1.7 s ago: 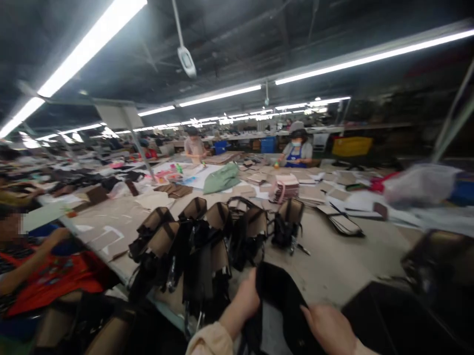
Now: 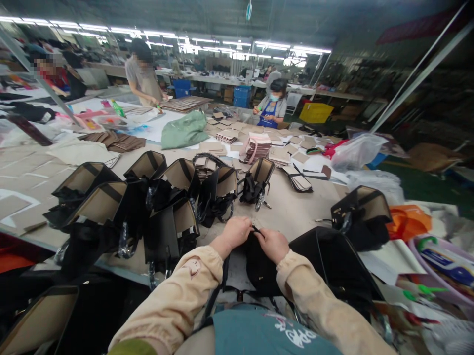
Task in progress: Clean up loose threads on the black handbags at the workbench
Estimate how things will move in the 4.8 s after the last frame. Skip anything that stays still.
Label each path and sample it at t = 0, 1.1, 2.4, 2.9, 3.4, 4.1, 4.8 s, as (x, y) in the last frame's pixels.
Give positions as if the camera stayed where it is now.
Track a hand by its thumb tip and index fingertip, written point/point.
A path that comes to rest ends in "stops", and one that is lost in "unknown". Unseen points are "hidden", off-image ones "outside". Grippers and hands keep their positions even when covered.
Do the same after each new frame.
black handbag with lining: (250, 270) (248, 264) (245, 262) (248, 266) stops
left hand: (252, 229)/(249, 229) (246, 230)/(249, 221) (238, 228)/(240, 225) (243, 229)/(246, 225) (241, 227)/(243, 226) (244, 227)/(248, 226) (246, 226)/(249, 229)

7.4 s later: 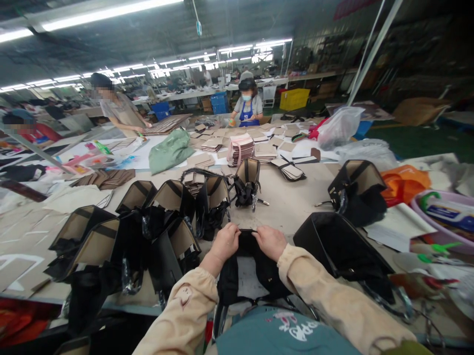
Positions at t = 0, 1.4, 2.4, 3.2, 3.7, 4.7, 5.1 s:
left hand: (238, 232)/(239, 235) (239, 231)/(240, 234) (239, 228)/(239, 231) (239, 229)/(239, 231) (239, 228)/(239, 230) (233, 233)/(233, 226) (236, 230)/(236, 225)
right hand: (255, 234)/(258, 236) (251, 230)/(254, 234) (250, 228)/(253, 231) (246, 227)/(250, 231) (251, 230)/(255, 234) (244, 228)/(247, 231) (245, 227)/(247, 230)

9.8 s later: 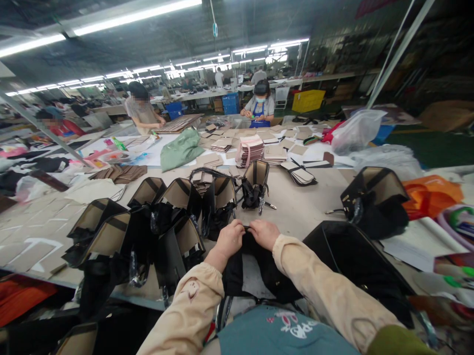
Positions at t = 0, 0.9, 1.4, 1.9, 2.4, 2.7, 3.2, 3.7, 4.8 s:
left hand: (242, 232)/(245, 234) (240, 228)/(240, 231) (240, 227)/(240, 230) (240, 228)/(240, 231) (241, 226)/(240, 228) (240, 226)/(240, 228) (240, 225)/(241, 228) (240, 230)/(236, 217) (244, 227)/(241, 219)

